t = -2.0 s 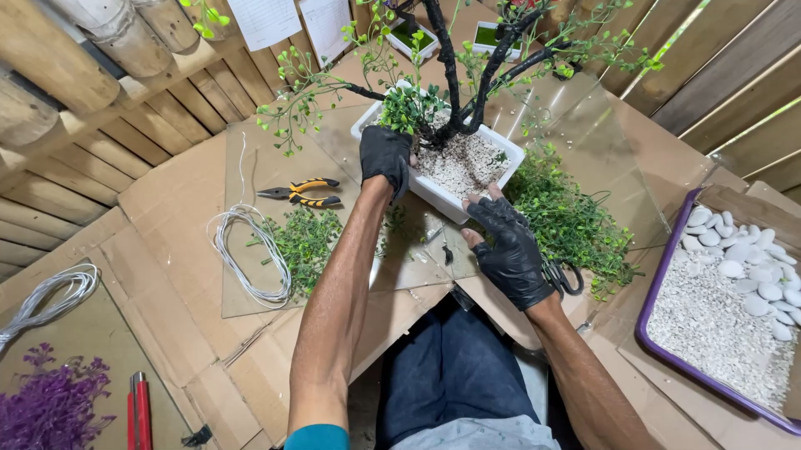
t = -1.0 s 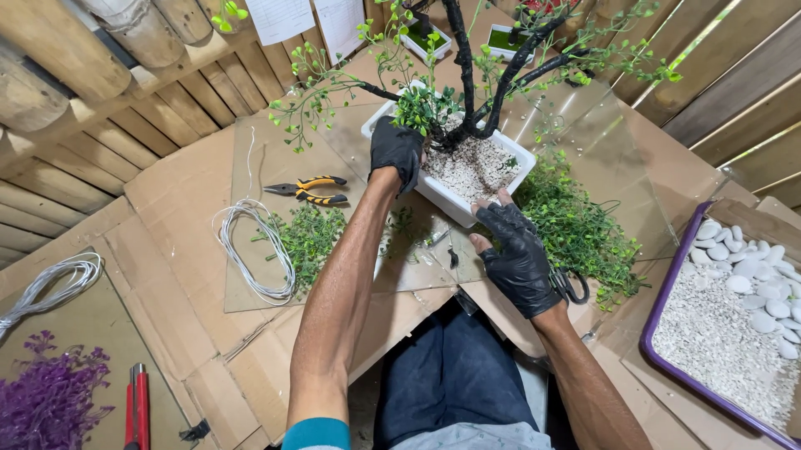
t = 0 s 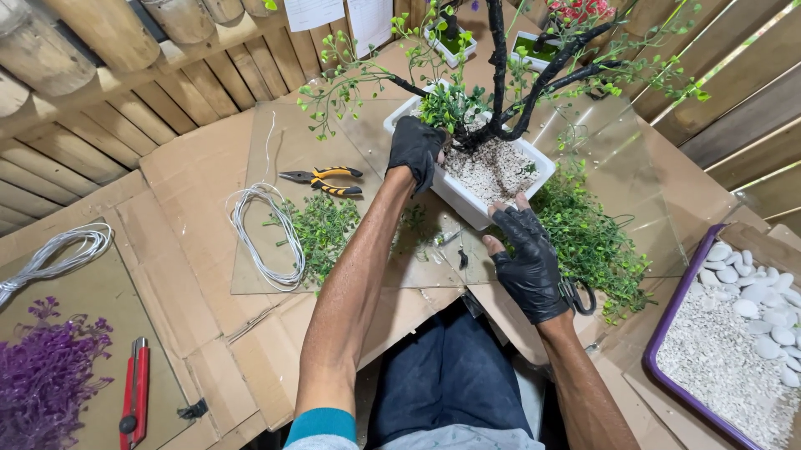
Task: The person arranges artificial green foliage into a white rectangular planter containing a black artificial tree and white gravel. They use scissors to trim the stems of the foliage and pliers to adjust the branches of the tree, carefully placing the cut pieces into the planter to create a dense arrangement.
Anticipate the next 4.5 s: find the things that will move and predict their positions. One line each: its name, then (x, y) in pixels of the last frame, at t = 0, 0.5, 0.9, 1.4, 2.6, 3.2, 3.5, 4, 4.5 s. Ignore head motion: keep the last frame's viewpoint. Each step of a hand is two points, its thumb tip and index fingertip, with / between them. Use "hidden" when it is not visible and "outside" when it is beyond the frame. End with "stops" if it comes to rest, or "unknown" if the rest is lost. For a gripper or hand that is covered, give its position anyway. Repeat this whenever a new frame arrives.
left hand: (437, 132)/(432, 147) (432, 119)/(435, 142) (446, 128)/(442, 154) (445, 129)/(440, 150) (443, 129)/(441, 146) (449, 135)/(446, 156) (450, 135)/(447, 156) (448, 140)/(445, 159) (452, 141)/(445, 144)

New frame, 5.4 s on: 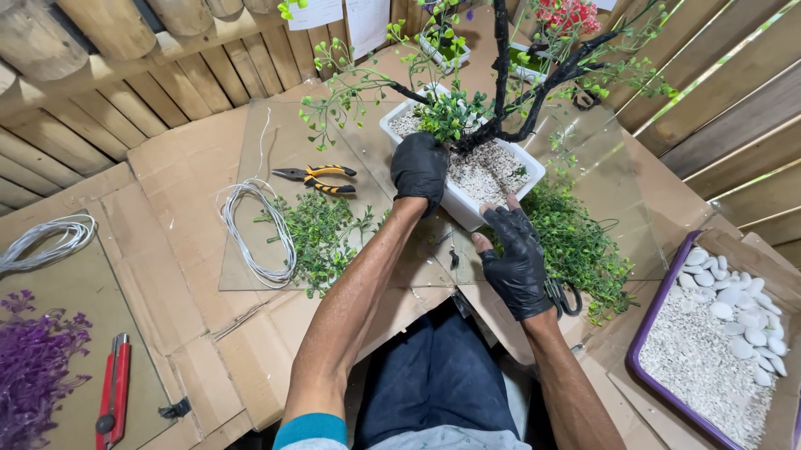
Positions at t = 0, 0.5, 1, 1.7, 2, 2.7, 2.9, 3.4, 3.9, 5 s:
small dark green leafy sprig: hidden hidden hidden hidden hidden hidden hidden hidden (572, 197) (566, 240)
left hand: (445, 147)/(445, 150) (438, 145)/(437, 148) (440, 145)/(438, 147) (444, 146)/(439, 150) (445, 154)/(444, 165) (450, 168)/(439, 164) (446, 168)/(438, 163) (444, 167)/(434, 163) (447, 169)/(438, 165) (550, 258)/(540, 232)
right hand: (474, 234)/(484, 211) (460, 172)/(470, 141) (458, 148)/(464, 144) (458, 145)/(463, 139) (459, 159)/(466, 141) (584, 230)/(590, 219) (560, 236)/(570, 226) (512, 236)/(515, 225) (567, 199)/(578, 190) (547, 260)/(557, 247)

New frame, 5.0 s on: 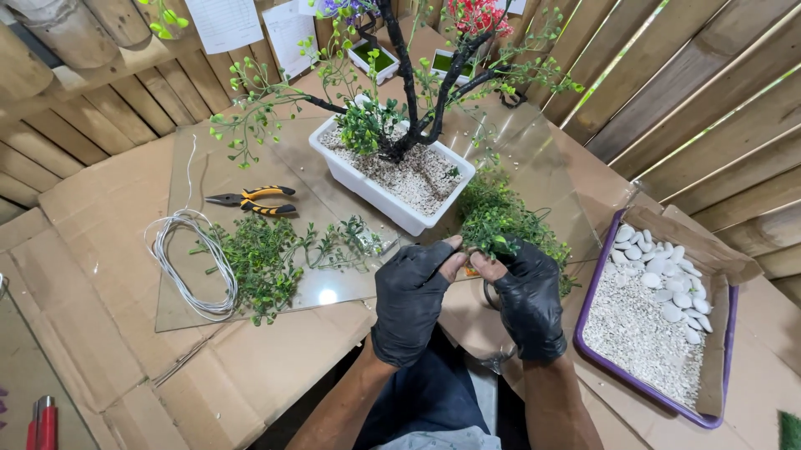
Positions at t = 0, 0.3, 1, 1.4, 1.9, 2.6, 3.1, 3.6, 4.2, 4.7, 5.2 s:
small dark green leafy sprig: (486, 234) (464, 236) (460, 246) (453, 245) (445, 252) (448, 242) (444, 250) (428, 242) (416, 249) (372, 180) (362, 147)
left hand: (469, 253)/(457, 229) (453, 255)/(447, 242) (452, 256)/(458, 262) (448, 257)/(455, 266) (440, 262)/(432, 249) (441, 271)/(430, 253) (438, 270)/(429, 260) (437, 262)/(427, 258) (434, 254)/(425, 261) (401, 183)/(407, 194) (376, 155)/(379, 166)
right hand: (470, 255)/(479, 242) (482, 266)/(480, 253) (466, 256)/(469, 257) (461, 262)/(463, 252) (450, 258)/(464, 248) (446, 254)/(457, 248) (450, 263)/(459, 253) (435, 259)/(444, 250) (441, 250)/(445, 239) (437, 253)/(442, 243) (431, 269)/(436, 262)

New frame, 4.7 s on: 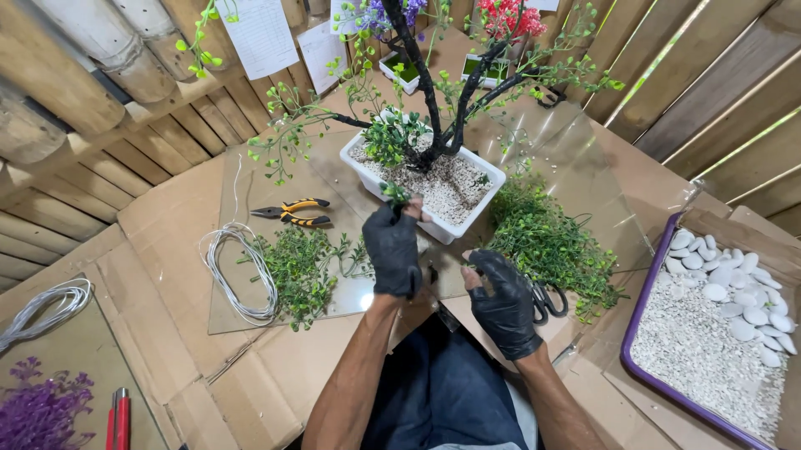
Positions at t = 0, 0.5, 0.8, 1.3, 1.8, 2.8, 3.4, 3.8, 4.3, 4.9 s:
small dark green leafy sprig: (396, 195) (389, 160) (390, 158) (390, 159) (392, 157) (400, 155) stops
left hand: (424, 197)/(431, 208) (404, 168)/(406, 178) (409, 166)/(411, 181) (409, 166)/(409, 175) (413, 174)/(407, 176) (410, 171)/(407, 174) (416, 171)/(412, 172) (416, 166)/(423, 179) (419, 169)/(421, 178) (417, 166)/(418, 174)
right hand: (463, 266)/(468, 256) (461, 280)/(466, 273) (457, 281)/(464, 271) (455, 286)/(462, 277) (455, 286)/(462, 277) (454, 286)/(461, 279) stops

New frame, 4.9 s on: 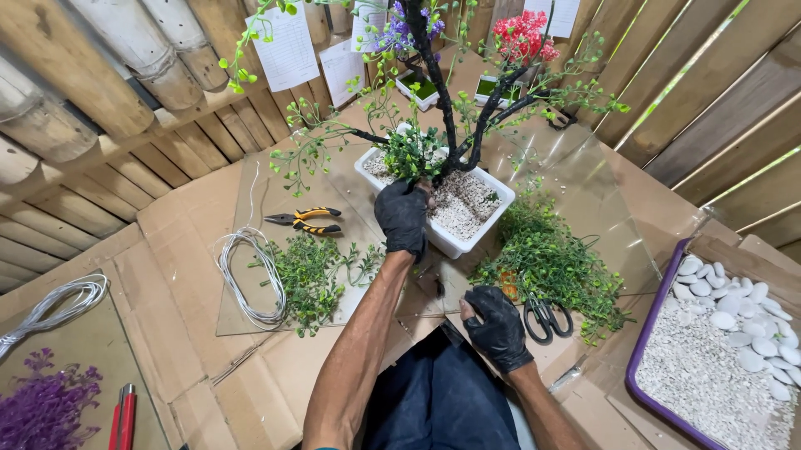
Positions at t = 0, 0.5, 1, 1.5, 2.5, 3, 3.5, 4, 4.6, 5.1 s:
small dark green leafy sprig: (413, 166) (415, 166) (417, 168) (419, 169) (425, 183) (418, 183) (415, 184) (416, 182) (419, 185) (414, 181)
left hand: (430, 180)/(430, 188) (432, 179)/(424, 181) (432, 180)/(426, 187) (430, 179)/(428, 182) (459, 188)/(432, 192) (433, 180)/(425, 193) (436, 181)/(434, 198) (436, 179)/(427, 188) (438, 201)/(403, 194) (439, 205)/(427, 184)

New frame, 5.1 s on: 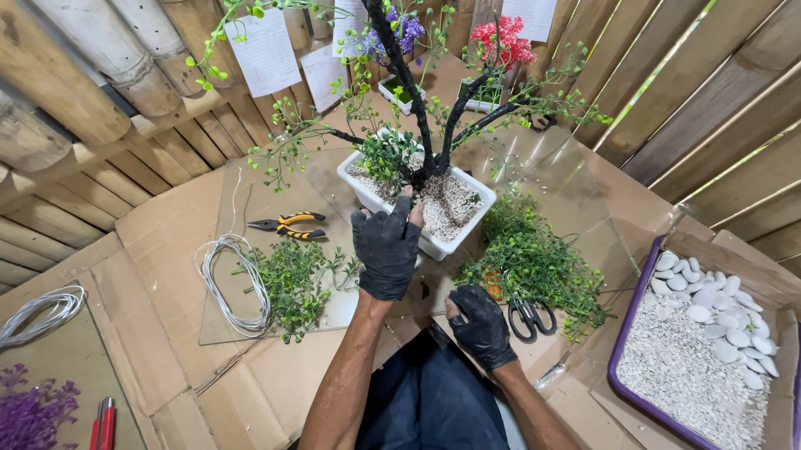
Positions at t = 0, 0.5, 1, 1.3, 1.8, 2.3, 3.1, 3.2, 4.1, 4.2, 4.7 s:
small dark green leafy sprig: (397, 184) (406, 194) stops
left hand: (422, 207)/(408, 186) (414, 210)/(399, 190) (401, 204)/(388, 179) (404, 221)/(393, 198) (405, 285)/(403, 280) (395, 290)/(400, 284) (398, 292)/(397, 280) (397, 294)/(397, 280) (397, 293)/(403, 286) (396, 292)/(404, 292) (396, 294)/(400, 283)

